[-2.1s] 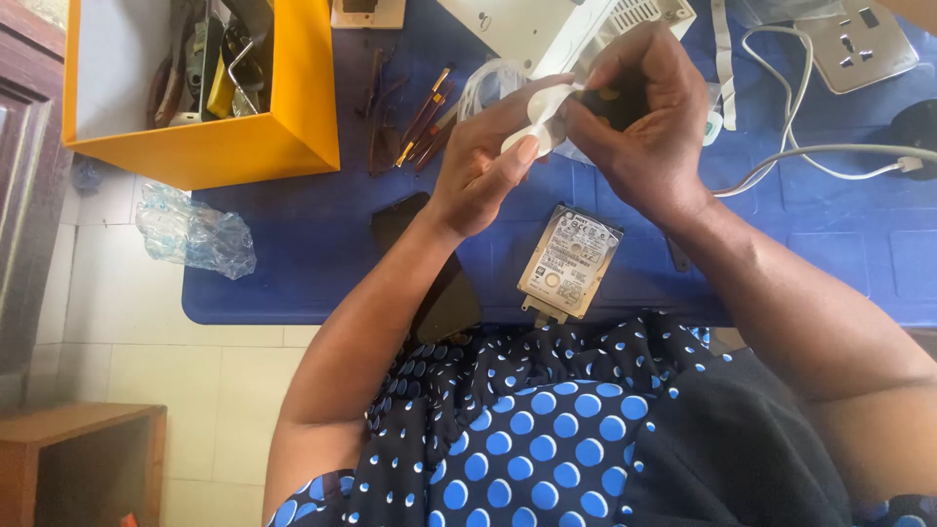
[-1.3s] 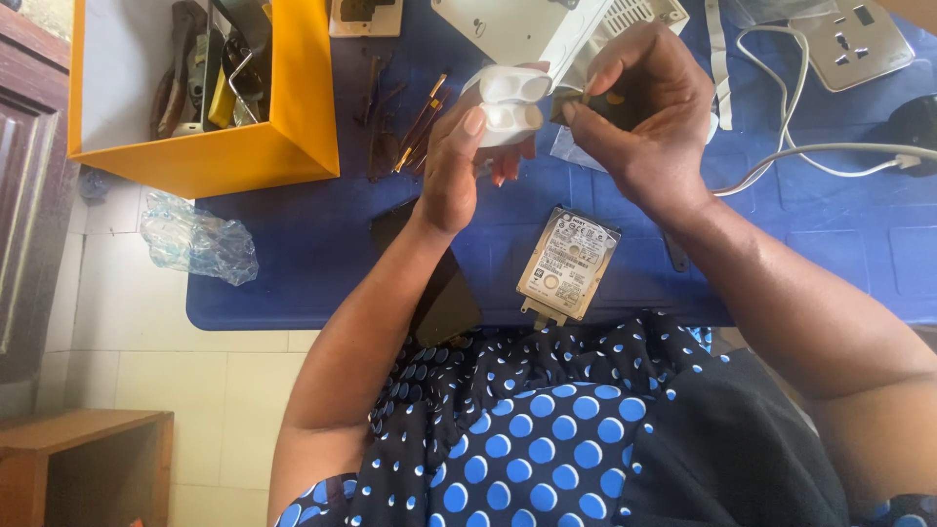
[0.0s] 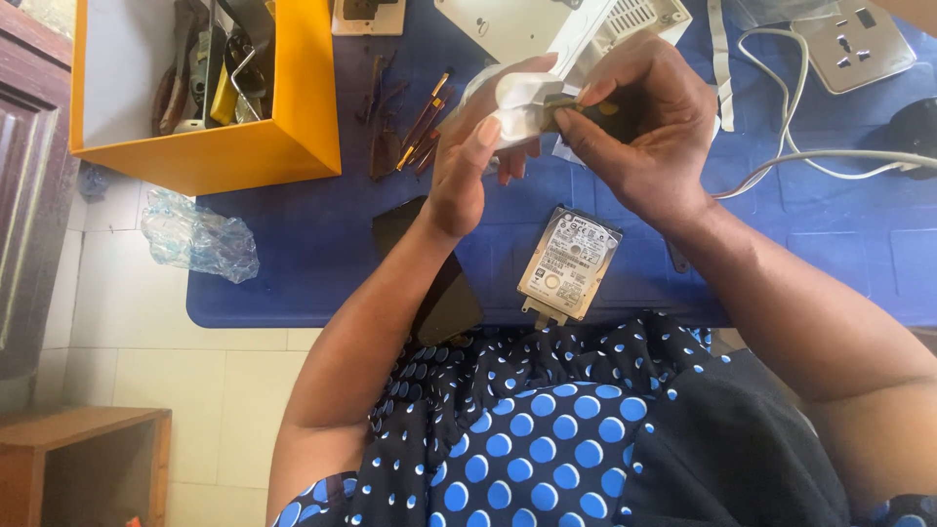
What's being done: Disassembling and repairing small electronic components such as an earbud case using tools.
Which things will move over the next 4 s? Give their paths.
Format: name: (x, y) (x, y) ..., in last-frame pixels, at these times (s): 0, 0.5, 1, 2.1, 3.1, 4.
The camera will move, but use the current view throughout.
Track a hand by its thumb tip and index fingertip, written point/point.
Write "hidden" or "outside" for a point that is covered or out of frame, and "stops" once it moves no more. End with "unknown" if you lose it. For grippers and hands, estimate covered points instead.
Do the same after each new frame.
white earbud case: (520, 110) (523, 116) (533, 114) (527, 109) (518, 105) (546, 132)
dark cloth with yellow pattern: (608, 113) (589, 149) (602, 139) (595, 112) (598, 112) (584, 127)
left hand: (486, 119)/(542, 72) (501, 145)/(541, 79) (532, 155)/(525, 57) (554, 149)/(521, 58) (556, 142)/(510, 59) (578, 166)/(538, 66)
right hand: (564, 119)/(599, 108) (542, 139)/(556, 132) (549, 139)/(573, 127) (591, 122)/(613, 100) (546, 127)/(572, 120) (572, 89)/(573, 78)

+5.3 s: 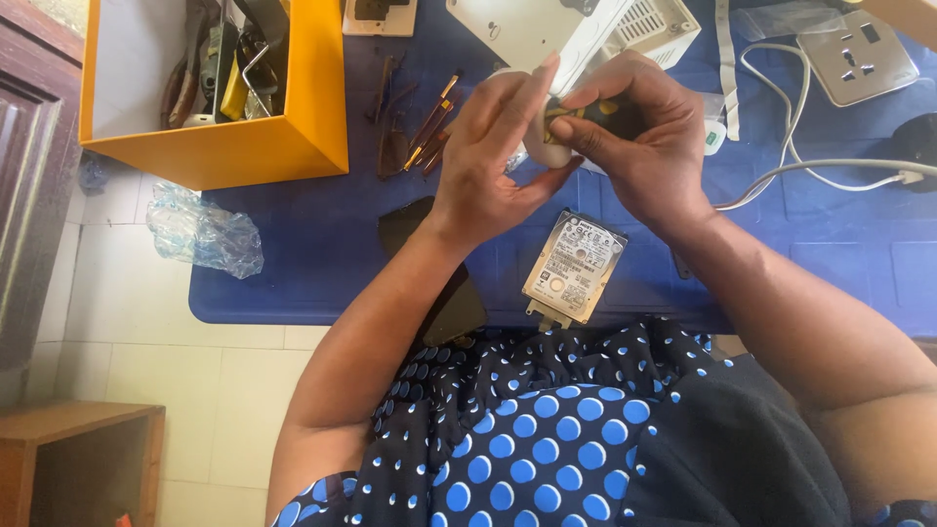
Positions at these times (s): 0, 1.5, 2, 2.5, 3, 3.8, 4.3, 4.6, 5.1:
white earbud case: (546, 141) (529, 98) (525, 95) (511, 99) (510, 103) (518, 105) stops
dark cloth with yellow pattern: (603, 116) (609, 105) (602, 116) (598, 118) (598, 118) (598, 119) (599, 119) (600, 118) (610, 93)
left hand: (576, 158)/(551, 62) (550, 143)/(507, 45) (533, 132)/(503, 43) (523, 124)/(497, 46) (523, 126)/(505, 60) (500, 126)/(510, 48) (505, 124)/(514, 58) (512, 122)/(515, 60) (520, 98)/(529, 39)
right hand: (558, 129)/(577, 117) (571, 115)/(589, 92) (552, 129)/(570, 114) (551, 137)/(572, 119) (556, 133)/(572, 115) (554, 133)/(568, 113) (554, 133)/(568, 112) (556, 131)/(572, 112) (572, 105)/(587, 82)

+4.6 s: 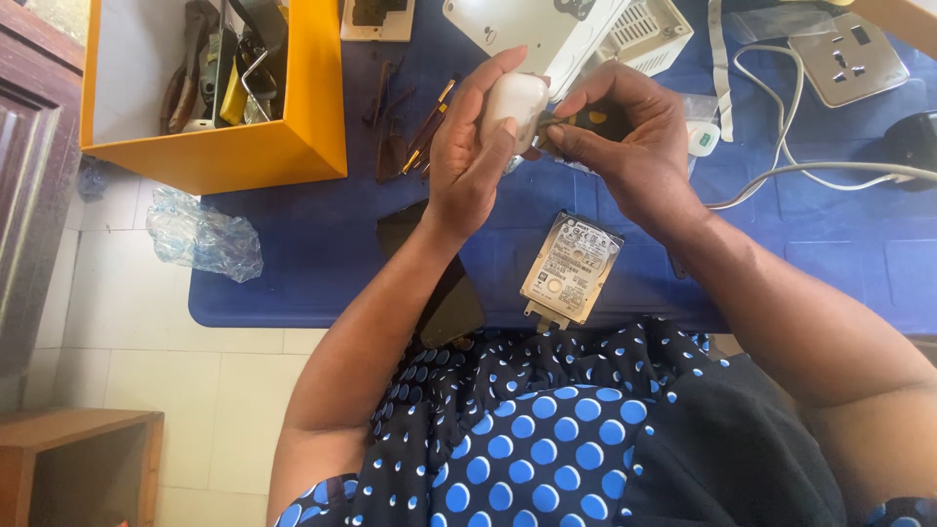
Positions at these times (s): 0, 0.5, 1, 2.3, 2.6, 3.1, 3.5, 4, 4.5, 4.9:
white earbud case: (515, 110) (515, 106) (552, 93) (545, 126) (546, 124) (539, 119) (547, 120) (553, 119) (553, 132) (575, 148)
dark cloth with yellow pattern: (594, 122) (604, 97) (614, 119) (605, 125) (614, 118) (625, 111) (607, 146) (634, 100) (622, 126) (626, 105)
left hand: (508, 126)/(510, 65) (516, 103)/(524, 45) (523, 47)/(568, 57) (514, 80)/(558, 102) (502, 73)/(580, 63) (489, 66)/(579, 60) (514, 84)/(588, 76) (592, 155)/(585, 57) (619, 206)/(578, 41) (636, 207)/(592, 53)
right hand: (551, 135)/(567, 116) (567, 109)/(582, 87) (565, 130)/(583, 112) (570, 142)/(584, 120) (572, 129)/(593, 115) (577, 110)/(601, 102) (557, 149)/(580, 129) (596, 98)/(616, 93) (578, 144)/(587, 127) (604, 92)/(612, 80)

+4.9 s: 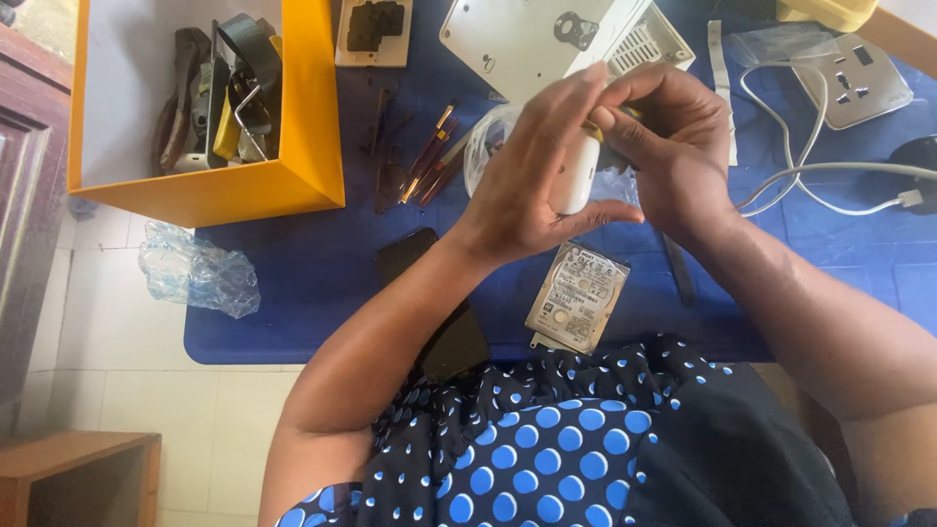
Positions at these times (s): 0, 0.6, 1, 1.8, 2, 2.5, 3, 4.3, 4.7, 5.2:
white earbud case: (574, 171) (554, 151) (531, 140) (539, 136) (541, 135) (537, 135) (540, 138) (542, 135) (546, 144) (525, 155)
dark cloth with yellow pattern: (622, 129) (610, 123) (609, 148) (597, 160) (584, 178) (608, 141) (591, 155) (587, 161) (578, 180) (567, 198)
left hand: (635, 228)/(590, 82) (604, 169)/(584, 82) (533, 122)/(581, 87) (516, 105)/(578, 97) (516, 104)/(579, 102) (508, 100)/(574, 87) (506, 102)/(580, 89) (518, 91)/(552, 107) (519, 95)/(558, 113) (501, 119)/(572, 120)
right hand: (601, 116)/(609, 105) (590, 135)/(587, 112) (568, 157)/(580, 125) (562, 162)/(575, 142) (549, 184)/(558, 166) (570, 142)/(584, 120) (585, 131)/(584, 114) (589, 124)/(580, 116) (577, 140)/(567, 130) (557, 171)/(572, 154)

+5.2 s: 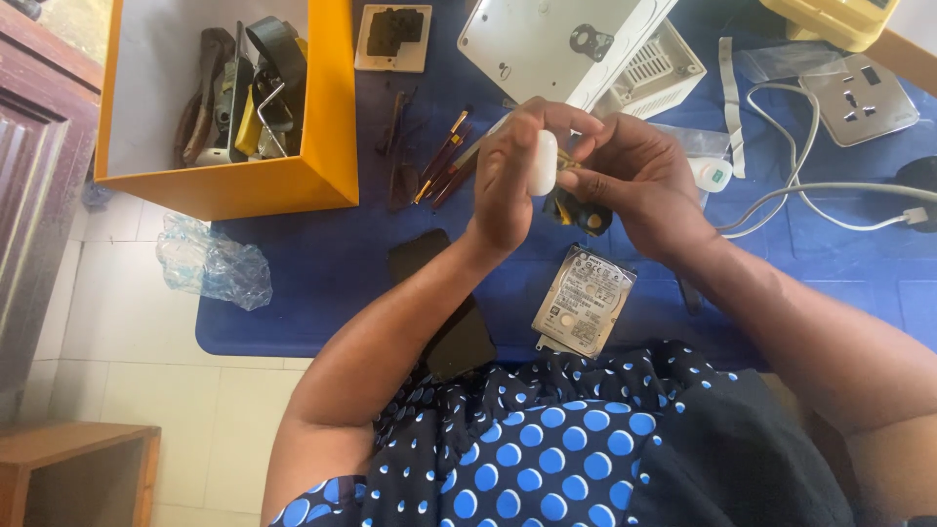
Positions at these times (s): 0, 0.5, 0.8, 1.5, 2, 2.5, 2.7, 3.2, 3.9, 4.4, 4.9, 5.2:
white earbud case: (542, 162) (536, 164) (535, 165) (543, 169) (529, 209) (506, 239) (500, 235) (493, 230) (490, 222) (465, 235) (467, 241) (474, 245)
dark cloth with yellow pattern: (580, 206) (568, 210) (571, 207) (581, 201) (601, 203) (563, 237) (556, 264) (553, 316) (747, 433) (555, 264) (518, 248) (525, 248)
left hand: (520, 126)/(588, 130) (551, 129)/(587, 137) (542, 133)/(591, 124) (559, 126)/(598, 128) (547, 187)/(554, 153) (529, 252)/(511, 198) (521, 246)/(506, 194) (519, 241)/(507, 190) (516, 232)/(498, 184) (425, 209)/(485, 191) (408, 220)/(492, 201) (423, 221)/(504, 207)
right hand: (571, 180)/(586, 163) (558, 201)/(571, 178) (561, 193)/(572, 176) (566, 187)/(576, 168) (568, 204)/(560, 181) (546, 228)/(539, 211) (549, 246)/(543, 235) (582, 317)/(583, 323) (764, 417)/(746, 381) (515, 284)/(535, 265) (502, 249)/(498, 245) (503, 243)/(502, 239)

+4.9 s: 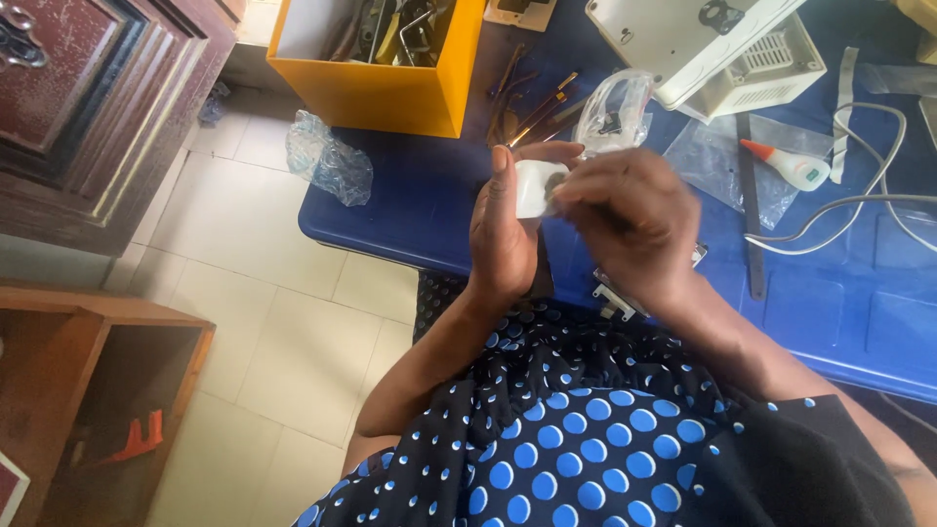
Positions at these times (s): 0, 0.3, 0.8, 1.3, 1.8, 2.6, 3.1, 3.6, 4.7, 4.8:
white earbud case: (537, 187) (542, 194) (545, 192) (547, 190) (548, 192) (547, 195) (551, 193) (554, 197) (534, 193) (530, 192)
dark cloth with yellow pattern: (586, 202) (593, 203) (579, 216) (591, 214) (597, 207) (600, 205) (598, 211) (612, 203) (550, 206) (546, 214)
left hand: (488, 154)/(569, 155) (501, 159)/(579, 164) (500, 160)/(578, 155) (500, 163)/(584, 158) (503, 163)/(582, 157) (507, 162)/(583, 159) (509, 165)/(587, 151) (513, 168)/(591, 161) (478, 165)/(566, 151) (474, 164)/(562, 155)
right hand: (568, 203)/(568, 193) (571, 196)/(574, 189) (556, 215)/(560, 207) (562, 211)/(570, 203) (572, 200)/(577, 192) (576, 196)/(581, 190) (570, 209)/(579, 201) (585, 195)/(594, 188) (554, 230)/(555, 217) (556, 236)/(551, 224)

